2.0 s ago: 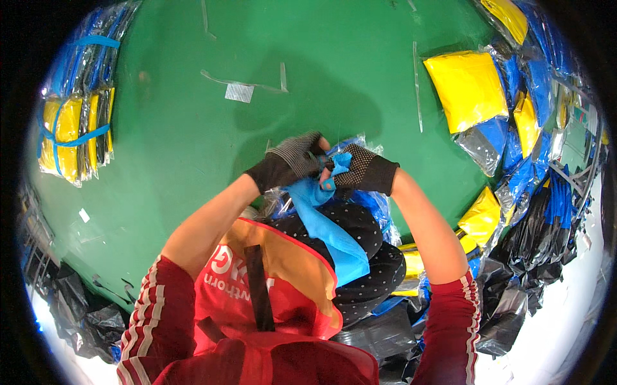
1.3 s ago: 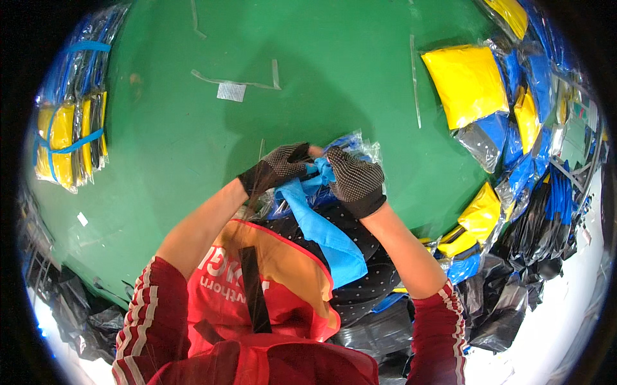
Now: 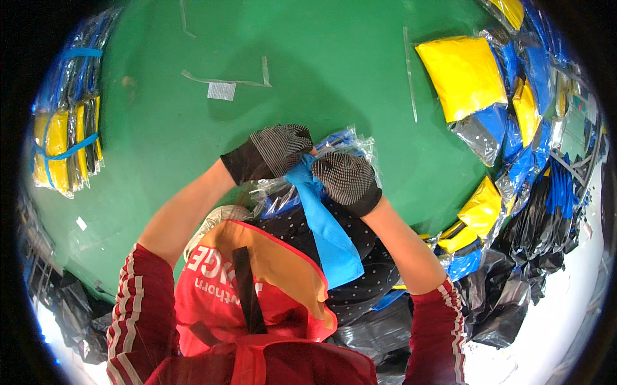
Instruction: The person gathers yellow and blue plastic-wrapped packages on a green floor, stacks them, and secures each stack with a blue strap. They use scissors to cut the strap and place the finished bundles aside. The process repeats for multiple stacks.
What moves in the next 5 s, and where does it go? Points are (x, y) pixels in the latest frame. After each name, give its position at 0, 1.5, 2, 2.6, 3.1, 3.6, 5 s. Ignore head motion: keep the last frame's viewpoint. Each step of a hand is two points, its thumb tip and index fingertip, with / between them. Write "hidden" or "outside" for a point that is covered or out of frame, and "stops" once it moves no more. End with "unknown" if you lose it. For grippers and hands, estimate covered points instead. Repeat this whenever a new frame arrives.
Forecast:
bundle of blue wrapped packages: (326, 171) (326, 171) (326, 171) (326, 171) (326, 171) (326, 171) (224, 104)
blue strap with roll: (320, 219) (304, 240) (288, 251) (332, 257) (316, 294) (304, 287) (257, 213)
black-handled scissors: hidden hidden hidden hidden (260, 255) hidden (331, 126)
left hand: (300, 159)/(313, 153) (271, 137)/(284, 135) (309, 121)/(296, 128) (324, 234)/(326, 224) (222, 190)/(222, 178) (251, 161)/(251, 151) (160, 105)/(171, 110)
right hand: (319, 172)/(313, 166) (298, 189)/(296, 190) (291, 201)/(293, 198) (357, 262)/(351, 257) (249, 263)/(264, 261) (257, 284)/(256, 281) (322, 143)/(310, 138)

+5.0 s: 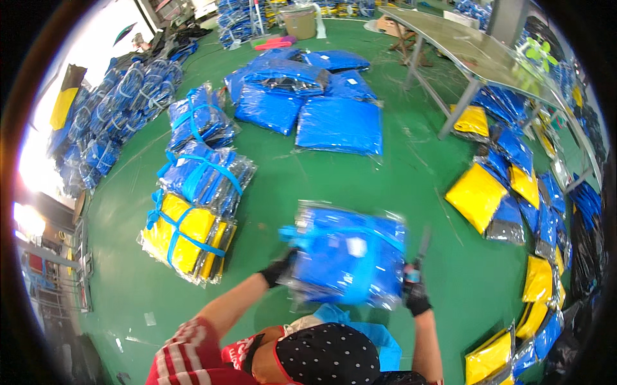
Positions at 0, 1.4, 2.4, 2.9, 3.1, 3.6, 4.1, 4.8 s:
bundle of blue wrapped packages: (347, 256) hidden hidden hidden hidden hidden hidden (298, 194)
blue strap with roll: (371, 337) (480, 379) hidden (562, 157) (521, 259) (465, 306) (555, 270) (555, 270)
black-handled scissors: (418, 260) hidden hidden hidden hidden outside (544, 353) (493, 296)
left hand: (296, 250)/(304, 257) (533, 271)/(534, 261) (504, 315)/(506, 314) (441, 138)/(443, 133) (403, 125)/(407, 119) (455, 214)/(464, 212) (450, 272)/(452, 266) (426, 307)/(430, 298)
right hand: (416, 272)/(407, 273) outside unknown

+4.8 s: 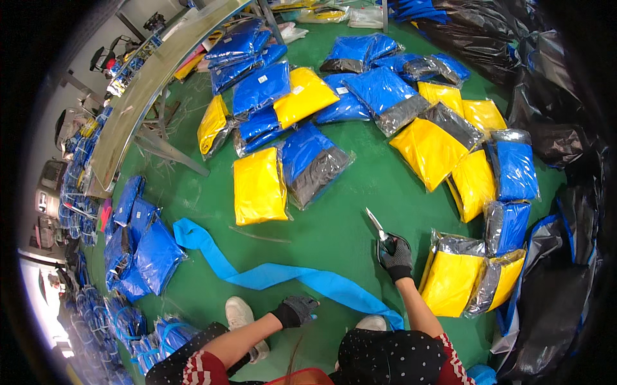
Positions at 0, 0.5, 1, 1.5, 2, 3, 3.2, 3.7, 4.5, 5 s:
black-handled scissors: (382, 236) (391, 228) (392, 227) (396, 231) stops
left hand: (315, 317)/(317, 303) (344, 289)/(351, 269) (332, 340)/(506, 248) (166, 341)/(137, 312) (118, 225)/(107, 152) (145, 324)/(153, 305) (134, 213)/(141, 209) (193, 62)/(196, 70) (305, 17)/(304, 20) (306, 27)/(306, 25)
right hand: (386, 252)/(391, 237) (391, 247)/(402, 231) (389, 254)/(398, 243) (390, 255)/(397, 244) (360, 281)/(365, 260) outside outside (375, 321)/(370, 327) (403, 146)/(401, 157) (391, 116)/(390, 126)

